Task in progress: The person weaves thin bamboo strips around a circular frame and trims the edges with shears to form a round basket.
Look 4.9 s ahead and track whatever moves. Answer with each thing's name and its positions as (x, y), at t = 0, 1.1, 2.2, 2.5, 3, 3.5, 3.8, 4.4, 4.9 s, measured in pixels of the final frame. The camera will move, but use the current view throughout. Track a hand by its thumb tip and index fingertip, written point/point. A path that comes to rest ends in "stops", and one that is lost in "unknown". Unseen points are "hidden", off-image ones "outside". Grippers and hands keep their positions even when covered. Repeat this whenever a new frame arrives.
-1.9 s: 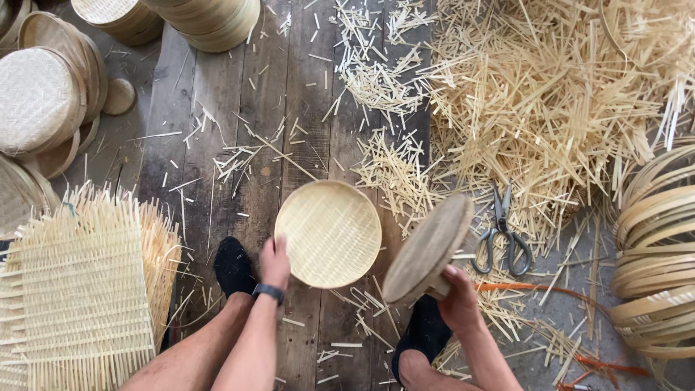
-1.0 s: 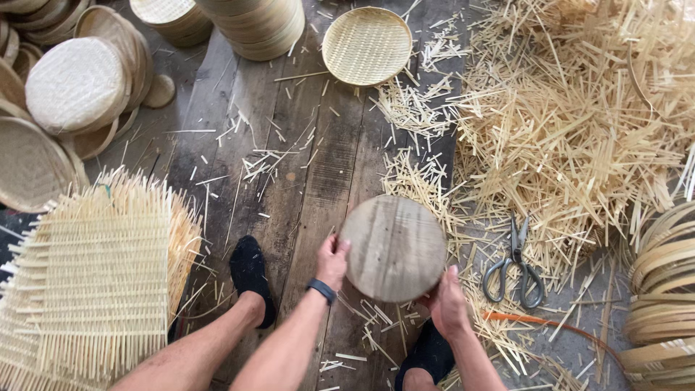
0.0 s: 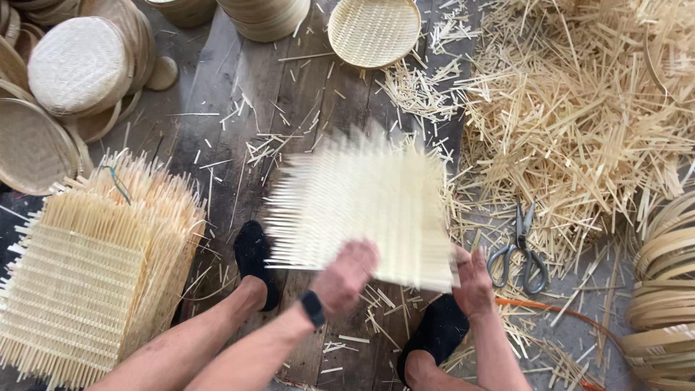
woven bamboo mat: (364, 212) (387, 230) (405, 225) stops
thin bamboo hoop: hidden hidden outside outside (467, 224) (446, 210) (432, 198) (428, 238) (431, 311)
left hand: (361, 264)/(379, 251) (353, 244)/(346, 197) (387, 283)/(400, 237) (441, 264)/(439, 206) (377, 173)/(380, 195) (356, 184)/(361, 208) (351, 191)/(357, 212) (385, 213)/(401, 211) (395, 199)/(393, 245)
right hand: (468, 247)/(444, 246) (431, 250)/(436, 246) outside outside (574, 193)/(555, 218) (555, 202)/(541, 238) (533, 208)/(511, 231) (492, 210)/(528, 193) (405, 242)/(407, 236)

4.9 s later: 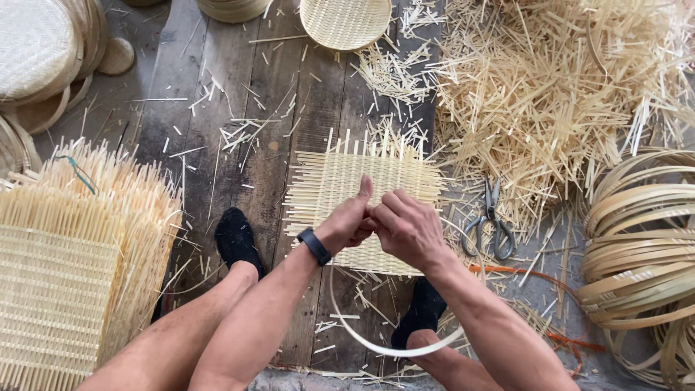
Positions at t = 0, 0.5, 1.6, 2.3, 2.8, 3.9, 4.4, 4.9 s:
woven bamboo mat: (367, 204) (367, 204) (367, 204) (367, 204) (367, 204) (376, 193) (375, 192) (376, 199)
thin bamboo hoop: (402, 282) (390, 194) (370, 195) (369, 204) (369, 204) (376, 201) stops
left hand: (362, 176)/(362, 222) (312, 165)/(335, 173) (306, 166)/(313, 178) (318, 194)/(314, 188) (321, 195)/(315, 191) (368, 161)/(363, 150) (375, 153)/(378, 150) (378, 152)/(369, 160)
right hand: (374, 219)/(376, 213) (471, 170)/(445, 176) (431, 197)/(432, 194) (418, 207)/(424, 201) (417, 209)/(425, 204) (344, 253)/(351, 207) (375, 194)/(374, 175) (392, 154)/(392, 153)

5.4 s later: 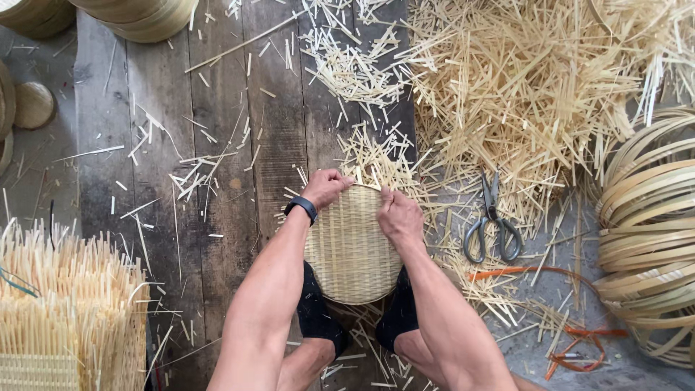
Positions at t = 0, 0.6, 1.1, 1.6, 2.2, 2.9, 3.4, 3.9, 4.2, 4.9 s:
woven bamboo mat: (352, 241) (354, 243) (344, 237) (335, 259) (344, 257) (348, 255) (348, 261) (345, 261) (345, 261) (351, 262)
thin bamboo hoop: (352, 243) (354, 243) (344, 237) (337, 262) (346, 257) (349, 255) (348, 261) (345, 261) (345, 261) (351, 262)
metal shears: (491, 219) (491, 219) (491, 219) (475, 219) (470, 255) (412, 256) (427, 293) (415, 252) (415, 244) (409, 234)
left hand: (353, 180)/(342, 190) (320, 188)/(318, 208) (337, 204)/(309, 203) (330, 318)/(322, 299) (362, 288)/(359, 226) (370, 284)/(336, 230) (363, 293)/(355, 230) (386, 267)/(329, 227) (382, 267)/(334, 227) (376, 290)/(360, 232)
right hand: (386, 186)/(388, 208) (391, 187)/(390, 205) (529, 182)/(533, 194) (465, 250)/(488, 237) (455, 271)/(463, 272) (402, 279)/(411, 289) (416, 277)/(414, 288) (417, 271)/(439, 258) (426, 253)/(436, 247) (418, 246)/(434, 237)

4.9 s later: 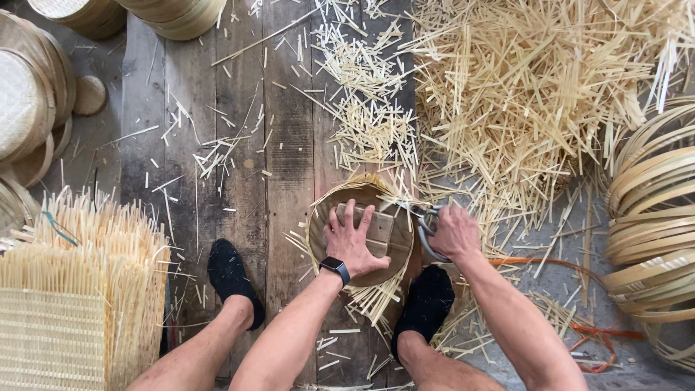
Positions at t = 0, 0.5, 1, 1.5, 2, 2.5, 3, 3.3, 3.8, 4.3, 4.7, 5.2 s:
metal shears: (421, 217) (429, 219) (432, 221) (427, 216) (421, 214) (419, 213) (425, 220) (425, 222) (421, 219) (427, 214) (419, 216) (487, 194)
left hand: (383, 264)/(370, 208) (386, 251)/(357, 196) (389, 253)/(364, 201) (380, 266)/(379, 210) (390, 257)/(357, 197) (372, 276)/(380, 207) (384, 260)/(365, 206) (377, 273)/(379, 217) (356, 283)/(388, 235) (385, 270)/(370, 211) (372, 281)/(383, 224) (367, 214)/(350, 185)
right hand: (430, 229)/(447, 222) (447, 229)/(454, 222) (446, 227)/(457, 216) (432, 228)/(453, 214) (443, 226)/(448, 211) (439, 224)/(448, 212) (438, 224)/(446, 217) (444, 225)/(444, 211) (448, 216)/(446, 208) (454, 218)/(456, 221) (450, 223)/(446, 211) (473, 222)/(505, 215)

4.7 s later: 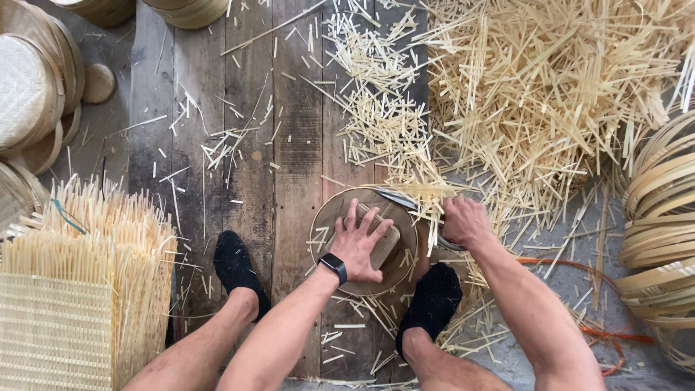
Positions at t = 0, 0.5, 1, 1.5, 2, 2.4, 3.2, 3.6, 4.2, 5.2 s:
round wooden mold: (364, 240) (365, 238) (372, 246) (368, 245) (370, 230) (368, 225) (385, 206) (395, 206) (407, 234) (375, 217)
woven bamboo mat: (364, 240) (365, 239) (368, 246) (368, 246) (371, 232) (370, 225) (373, 193) (389, 183) (341, 206) outside
thin bamboo hoop: (364, 240) (365, 239) (368, 246) (368, 246) (371, 232) (370, 225) (373, 193) (389, 183) (341, 206) outside
metal shears: (427, 212) (497, 190) stops
left hand: (377, 276)/(391, 219) (374, 208)/(357, 178) (383, 192)/(376, 192) (326, 225)/(323, 222) (327, 246)/(330, 244) (339, 252)/(341, 254) (345, 239)/(343, 207) (362, 202)/(362, 182) (296, 212)/(299, 211) (328, 206)/(329, 205)
right hand: (458, 219)/(454, 207) (481, 218)/(514, 212) (416, 229)/(421, 232) (416, 241)/(425, 251) (419, 249)/(415, 251) (415, 242)/(412, 239) (382, 235)/(432, 185) (382, 228)/(437, 191) (418, 259)/(450, 205) (436, 225)/(410, 218)

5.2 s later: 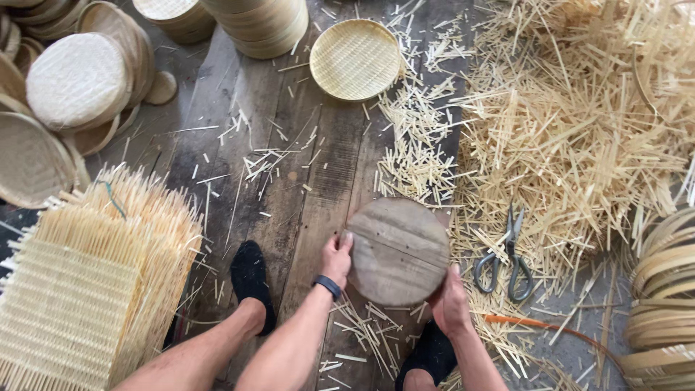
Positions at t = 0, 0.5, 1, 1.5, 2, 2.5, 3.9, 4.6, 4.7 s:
round wooden mold: (397, 251) (379, 242) (379, 242) (379, 242) (379, 242) hidden hidden hidden hidden
bunch of woven bamboo mats: hidden (78, 272) (90, 271) (157, 218) (152, 220) (267, 197) stops
woven bamboo mat: hidden hidden hidden (152, 217) (147, 213) (367, 222) (394, 236) stops
left hand: (350, 236)/(350, 235) (157, 273)/(96, 263) (145, 287)/(115, 273) (217, 237)/(209, 216) (193, 231)/(185, 227) (359, 278)/(365, 270) (379, 292)/(399, 255) (381, 301)/(403, 254) (381, 301)/(403, 254)
right hand: (454, 268)/(429, 258) (425, 282)/(421, 284) (430, 275)/(426, 280) (433, 278)/(429, 287) (429, 281)/(425, 289) (469, 261)/(445, 263) (452, 263)/(455, 257) outside outside

